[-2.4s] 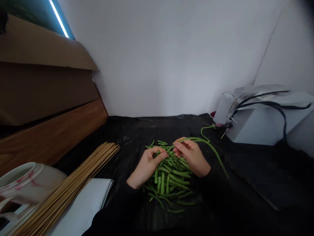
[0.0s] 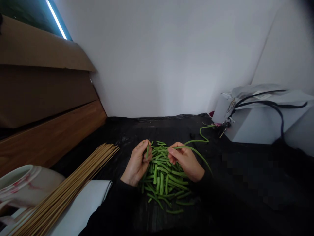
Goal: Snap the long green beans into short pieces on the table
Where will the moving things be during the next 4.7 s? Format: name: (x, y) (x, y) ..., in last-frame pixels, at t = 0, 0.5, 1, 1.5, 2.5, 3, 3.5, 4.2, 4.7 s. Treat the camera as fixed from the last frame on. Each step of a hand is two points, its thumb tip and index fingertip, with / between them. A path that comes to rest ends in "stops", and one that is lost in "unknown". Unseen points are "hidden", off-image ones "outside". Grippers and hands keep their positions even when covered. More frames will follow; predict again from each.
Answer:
long green bean: (196, 151) (195, 147) (180, 128) (192, 139) (187, 142) (174, 139) (182, 144) (184, 150) (176, 143)
left hand: (152, 142)/(150, 147) (166, 153)/(162, 157) (167, 152)/(166, 159) (167, 154)/(165, 156) (166, 151)/(161, 155) (170, 157)/(169, 161) (168, 153)/(165, 156) (159, 145)/(159, 149) (163, 149)/(163, 155)
right hand: (168, 148)/(170, 152) (169, 148)/(169, 152) (170, 147)/(174, 153) (172, 145)/(175, 150) (169, 148)/(171, 152) (168, 150)/(173, 156) (172, 146)/(174, 151) (168, 151)/(171, 156) (173, 148)/(177, 154)

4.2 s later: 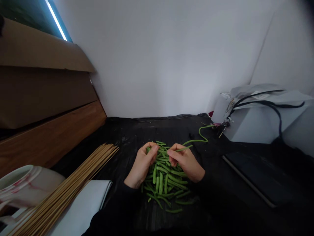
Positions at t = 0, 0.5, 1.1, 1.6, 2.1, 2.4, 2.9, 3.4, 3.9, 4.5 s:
long green bean: (183, 149) (175, 143) (171, 147) (170, 150) (166, 152) hidden hidden hidden hidden hidden
curly long green bean: (200, 134) (200, 134) (200, 134) (200, 134) (200, 134) (200, 134) (194, 133) (191, 135) (184, 135) (177, 131)
left hand: (159, 145)/(159, 149) (163, 149)/(162, 155) (171, 160)/(168, 163) (160, 147)/(158, 150) (161, 148)/(161, 152) (151, 141)/(151, 146) (171, 159)/(173, 147) (165, 153)/(168, 149) (166, 155)/(168, 155) (168, 155)/(169, 157)
right hand: (167, 151)/(170, 156) (172, 148)/(176, 154) (169, 151)/(171, 153) (168, 151)/(169, 153) (168, 151)/(167, 155) (184, 141)/(181, 141) (183, 140)/(182, 141) (178, 144)/(175, 142) (173, 147)/(180, 145) (175, 145)/(181, 144)

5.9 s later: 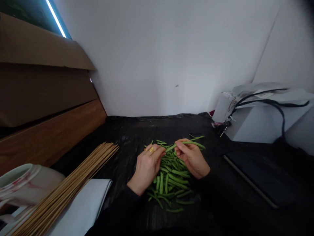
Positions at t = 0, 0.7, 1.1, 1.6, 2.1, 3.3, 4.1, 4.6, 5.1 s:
curly long green bean: (195, 144) (190, 142) (189, 141) (190, 141) (200, 133) (192, 138) (199, 144) stops
left hand: (164, 154)/(167, 152) (171, 159)/(172, 149) (175, 164)/(181, 155) (169, 157)/(173, 151) (161, 154)/(164, 156) (165, 157)/(170, 156) unknown
right hand: (177, 142)/(177, 144) (173, 147)/(177, 158) (170, 148)/(174, 158) (171, 147)/(175, 160) (174, 144)/(177, 151) (176, 150)/(177, 157) (176, 145)/(176, 147) stops

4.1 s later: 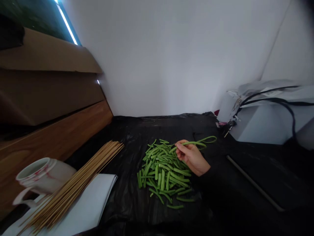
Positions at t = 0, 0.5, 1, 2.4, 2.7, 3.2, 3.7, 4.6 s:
curly long green bean: (198, 143) (200, 144) (200, 144) (192, 146) (191, 146) (192, 147) (192, 147) (196, 139)
right hand: (176, 143)/(177, 146) (177, 141)/(176, 144) (176, 142)/(175, 145) (174, 146)/(174, 149) (175, 145)/(175, 151) (173, 147)/(172, 152) (172, 148)/(171, 150) (183, 138)/(183, 138)

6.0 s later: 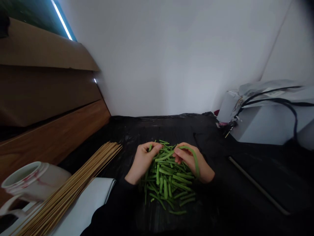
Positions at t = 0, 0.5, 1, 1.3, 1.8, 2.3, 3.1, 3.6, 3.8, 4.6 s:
curly long green bean: (194, 155) (189, 164) (200, 159) (205, 161) (206, 163) (200, 157) (195, 165) (196, 164) (198, 164) (194, 165)
left hand: (162, 145)/(162, 148) (173, 160)/(170, 165) (175, 162)/(176, 163) (173, 154)/(173, 159) (169, 149)/(166, 152) (167, 147)/(167, 155) (175, 159)/(171, 167) (172, 161)/(175, 161) (171, 161)/(173, 161) (175, 157)/(177, 159)
right hand: (175, 149)/(175, 153) (170, 157)/(171, 158) (174, 153)/(177, 161) (177, 150)/(177, 156) (176, 151)/(175, 157) (180, 145)/(181, 147) (172, 156)/(176, 158) (175, 149)/(180, 160) (176, 149)/(181, 159) (173, 152)/(177, 154)

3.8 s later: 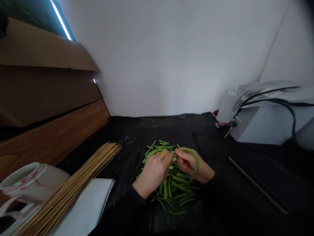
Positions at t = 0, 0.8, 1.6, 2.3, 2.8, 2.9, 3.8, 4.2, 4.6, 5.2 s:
curly long green bean: (197, 164) (193, 165) (204, 171) (212, 170) (215, 165) (216, 165) (217, 166) (215, 147) (213, 149) (194, 133)
left hand: (171, 161)/(173, 161) (175, 158)/(177, 160) (171, 162)/(175, 164) (174, 155)/(170, 154) (166, 146)/(165, 151) (163, 144)/(164, 151) (177, 164)/(176, 168) (170, 151)/(168, 157) (177, 159)/(171, 156) (165, 146)/(166, 154)
right hand: (175, 149)/(181, 160) (173, 152)/(177, 154) (177, 155)/(184, 159) (174, 150)/(178, 162) (179, 146)/(182, 152) (178, 147)/(180, 153) (173, 154)/(178, 164) (175, 151)/(178, 161) (174, 149)/(174, 163) (178, 148)/(177, 150)

